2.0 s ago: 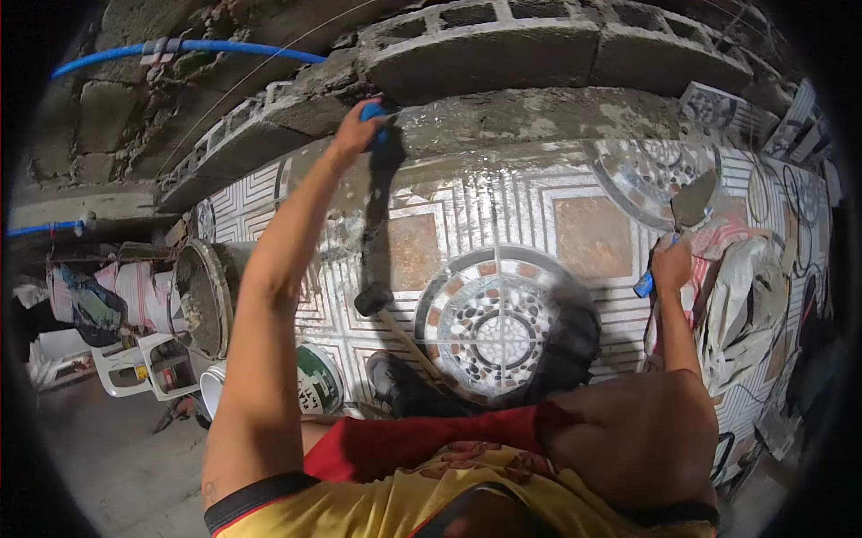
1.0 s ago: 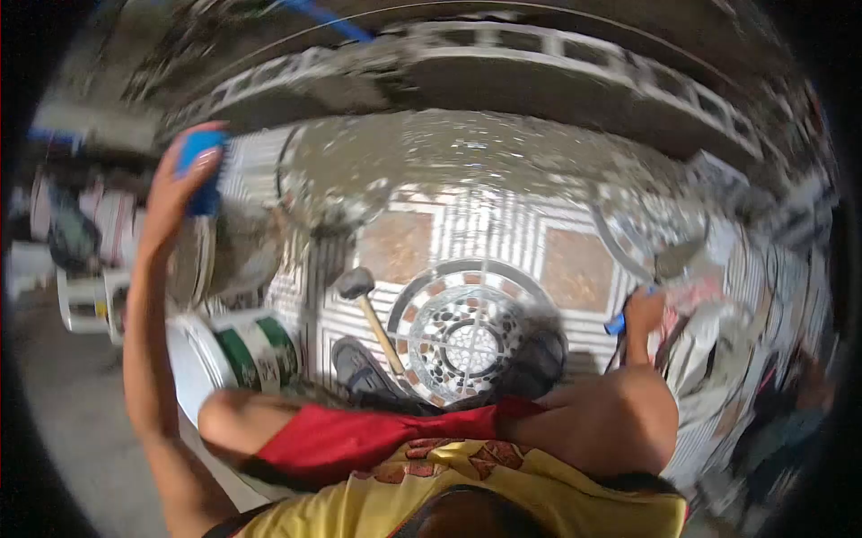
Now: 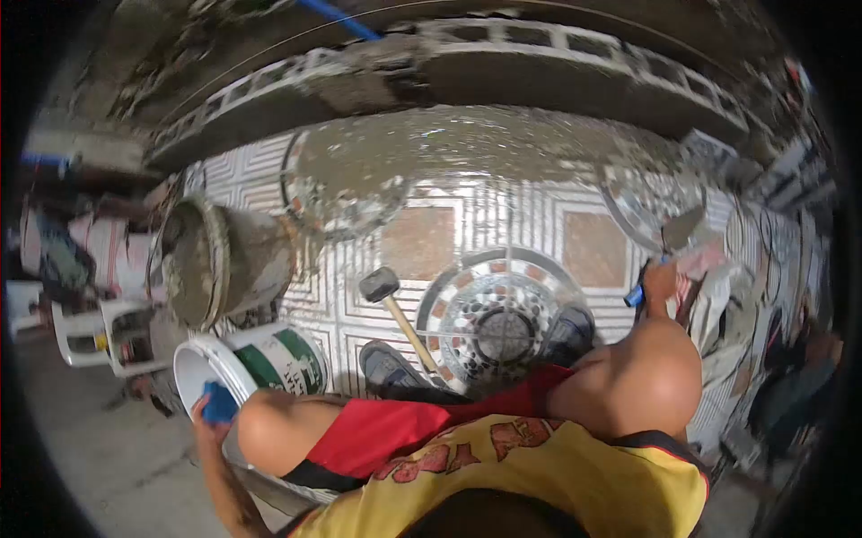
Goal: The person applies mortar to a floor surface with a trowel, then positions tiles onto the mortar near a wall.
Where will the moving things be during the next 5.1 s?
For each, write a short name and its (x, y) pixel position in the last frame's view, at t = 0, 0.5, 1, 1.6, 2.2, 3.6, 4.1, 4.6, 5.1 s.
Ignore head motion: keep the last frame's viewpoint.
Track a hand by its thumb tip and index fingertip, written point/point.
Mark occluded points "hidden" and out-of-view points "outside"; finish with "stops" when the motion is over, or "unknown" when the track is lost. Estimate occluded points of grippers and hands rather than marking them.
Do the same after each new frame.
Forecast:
blue sponge: (220, 403) (351, 161) (625, 121) (522, 114) (409, 123) (207, 177) (206, 178) (207, 187) (213, 170)
trowel with blue handle: (675, 238) (680, 238) (686, 238) (680, 235) (681, 235) (366, 137) (362, 137) (409, 114) (410, 124)
left hand: (213, 401)/(210, 389) (365, 166)/(353, 142) (632, 129)/(625, 117) (648, 143)/(642, 133) (421, 123)/(417, 117) (210, 173)/(198, 164) (211, 175)/(197, 166) (211, 173)/(202, 168) (219, 164)/(204, 156)
right hand: (654, 258)/(669, 260) (661, 257)/(676, 257) (667, 261)/(678, 259) (660, 259)/(674, 257) (662, 255)/(676, 255) (399, 132)/(403, 125) (405, 145)/(405, 133) (456, 124)/(458, 117) (460, 134)/(464, 124)

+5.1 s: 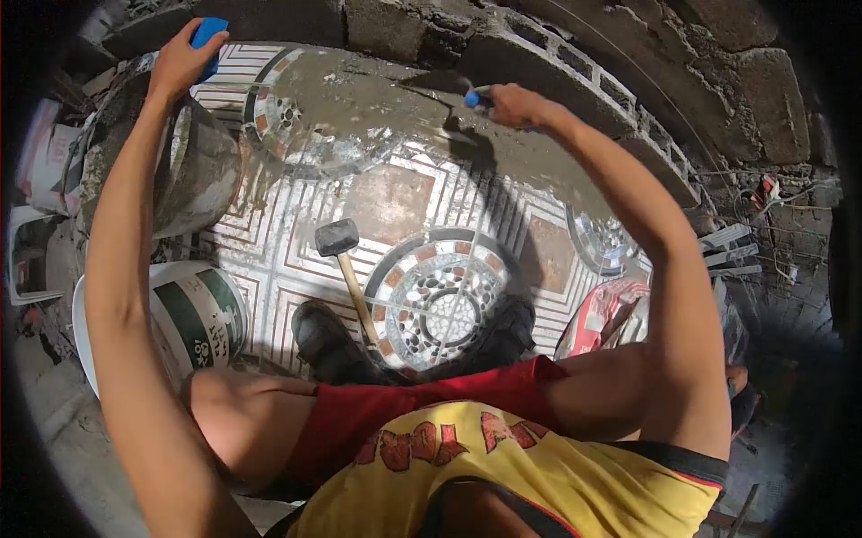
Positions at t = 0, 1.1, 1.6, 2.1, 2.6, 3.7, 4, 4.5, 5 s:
blue sponge: (209, 40) (202, 44) (201, 43) (197, 42) (200, 43) (193, 44) stops
trowel with blue handle: (448, 83) (595, 143) (615, 163) (653, 191) (638, 187) (627, 199) (627, 187) (632, 185) (632, 193)
left hand: (224, 35)/(205, 21) (221, 35)/(195, 21) (219, 33)/(196, 20) (212, 36)/(185, 25) (217, 35)/(193, 22) (209, 40)/(184, 24) (212, 38)/(189, 22) (205, 40)/(189, 22) (204, 40)/(185, 23)
right hand: (497, 115)/(499, 107) (616, 171)/(620, 160) (633, 194)/(639, 183) (671, 217)/(677, 211) (659, 216)/(665, 205) (654, 228)/(660, 216) (654, 219)/(659, 208) (660, 211)/(664, 206) (656, 213)/(657, 209)

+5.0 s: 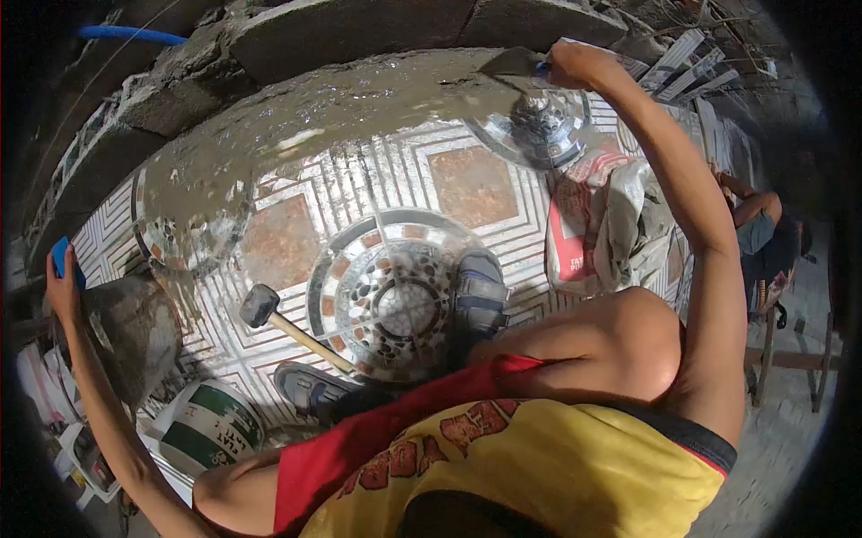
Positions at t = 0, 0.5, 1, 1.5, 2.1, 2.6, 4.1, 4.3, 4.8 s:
trowel with blue handle: (521, 62) (548, 56) (582, 59) (544, 62) (574, 62) (574, 67) (550, 58) (457, 52) (363, 64)
right hand: (566, 68)/(566, 62) (577, 66)/(579, 59) (595, 68)/(599, 65) (586, 74)/(591, 68) (601, 78)/(604, 67) (602, 78)/(609, 71) (579, 69)/(584, 54) (521, 67)/(527, 50) (440, 69)/(439, 53)

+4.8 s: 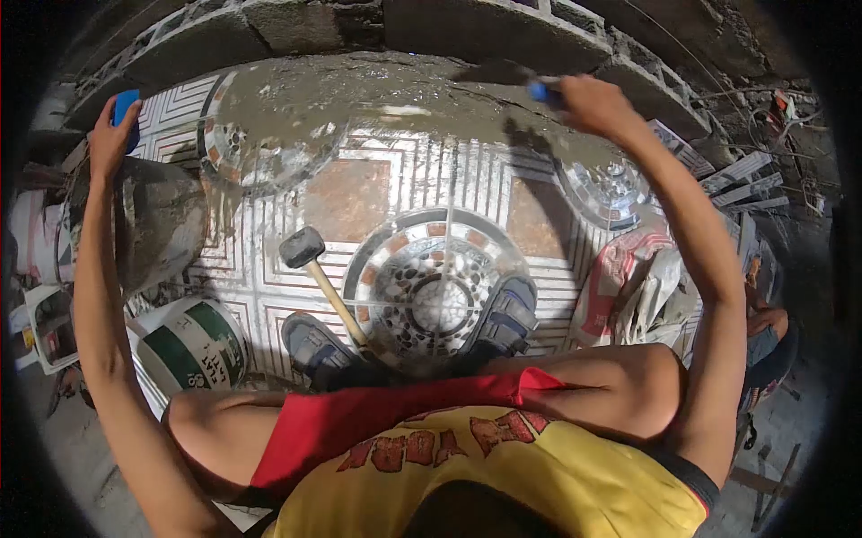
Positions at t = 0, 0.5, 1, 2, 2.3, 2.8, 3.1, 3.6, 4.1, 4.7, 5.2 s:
blue sponge: (127, 113) (128, 113) (127, 113) (124, 114) (127, 112) (125, 112) (127, 112) (127, 113) (128, 127) (127, 145) (125, 147)
trowel with blue handle: (506, 74) (493, 73) (441, 78) (448, 91) (465, 87) (474, 87) (508, 96) (493, 77) (472, 69) (427, 84) (395, 77)
left hand: (136, 104)/(117, 98) (137, 103)/(122, 97) (136, 104)/(118, 96) (135, 102)/(116, 97) (136, 102)/(119, 96) (135, 102)/(115, 98) (136, 102)/(116, 97) (136, 102)/(116, 97) (135, 107)/(120, 98) (122, 115)/(111, 110) (118, 117)/(106, 110)
right hand: (569, 109)/(572, 95) (555, 104)/(562, 88) (514, 108)/(520, 88) (514, 117)/(518, 104) (535, 119)/(538, 100) (547, 123)/(547, 107) (578, 137)/(582, 120) (561, 117)/(566, 103) (540, 86)/(541, 72) (465, 80)/(473, 69) (441, 79)/(455, 67)

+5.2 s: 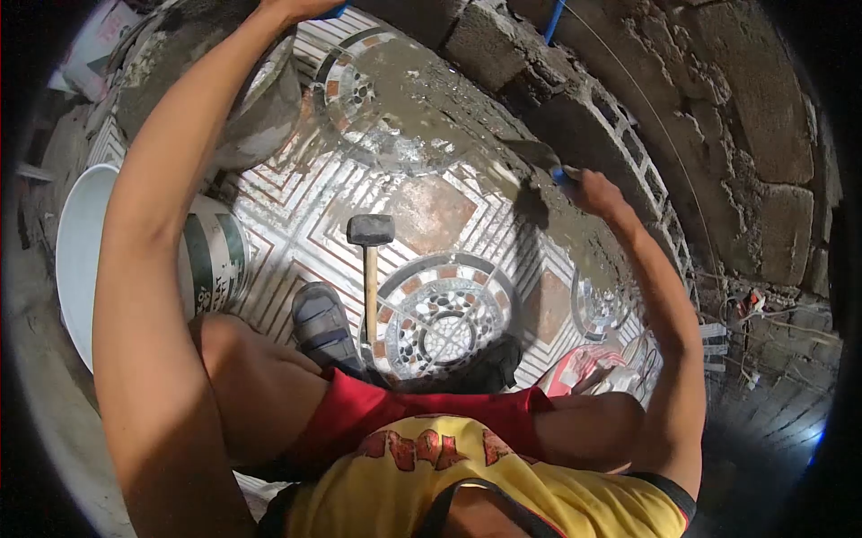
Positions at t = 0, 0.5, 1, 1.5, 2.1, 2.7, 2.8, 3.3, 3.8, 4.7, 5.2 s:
blue sponge: (327, 12) outside outside outside outside outside outside outside outside stops
trowel with blue handle: (537, 156) (517, 107) (592, 173) (565, 144) (545, 131) (622, 238) (635, 251) (644, 268) (633, 265) (625, 273) (660, 301)
right hand: (570, 183)/(579, 179) (560, 151)/(560, 144) (627, 222)/(632, 213) (606, 194)/(607, 186) (585, 169)/(585, 161) (648, 274)/(654, 267) (658, 280)/(664, 273) (664, 300)/(666, 301) (658, 300)/(662, 290) (650, 309)/(654, 303) (674, 339)/(680, 335)

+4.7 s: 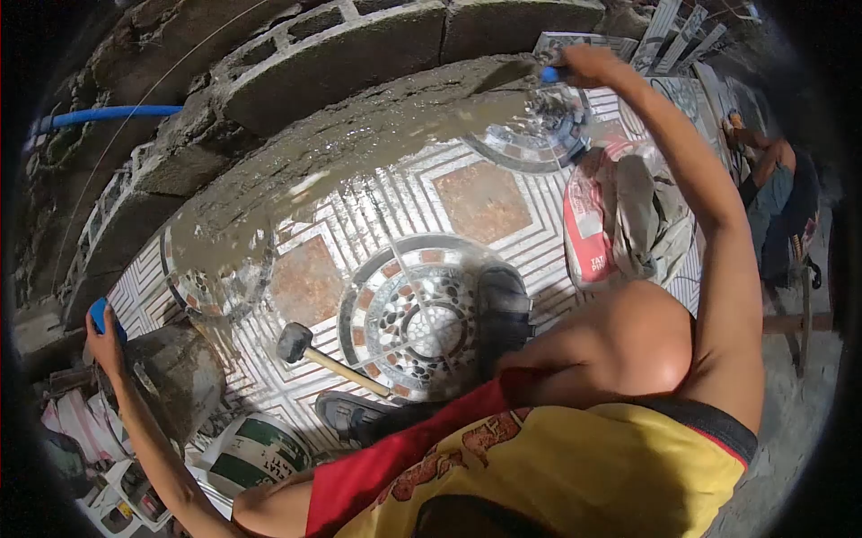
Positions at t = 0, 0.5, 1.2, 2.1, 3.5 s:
blue sponge: (102, 317) (104, 317) (92, 346) (131, 436) (140, 248)
trowel with blue handle: (516, 71) (579, 49) (556, 178) (554, 205) (554, 205)
patterned cut tile strip: (586, 47) (586, 47) (586, 47) (587, 45) (320, 143)
left hand: (104, 308)/(90, 310) (105, 308)/(91, 307) (83, 348)/(79, 340) (128, 422)/(122, 429) (156, 263)/(109, 231)
right hand: (567, 77)/(565, 64) (632, 71)/(634, 58) (561, 230)/(562, 234) (584, 56)/(576, 44) (274, 101)/(275, 96)

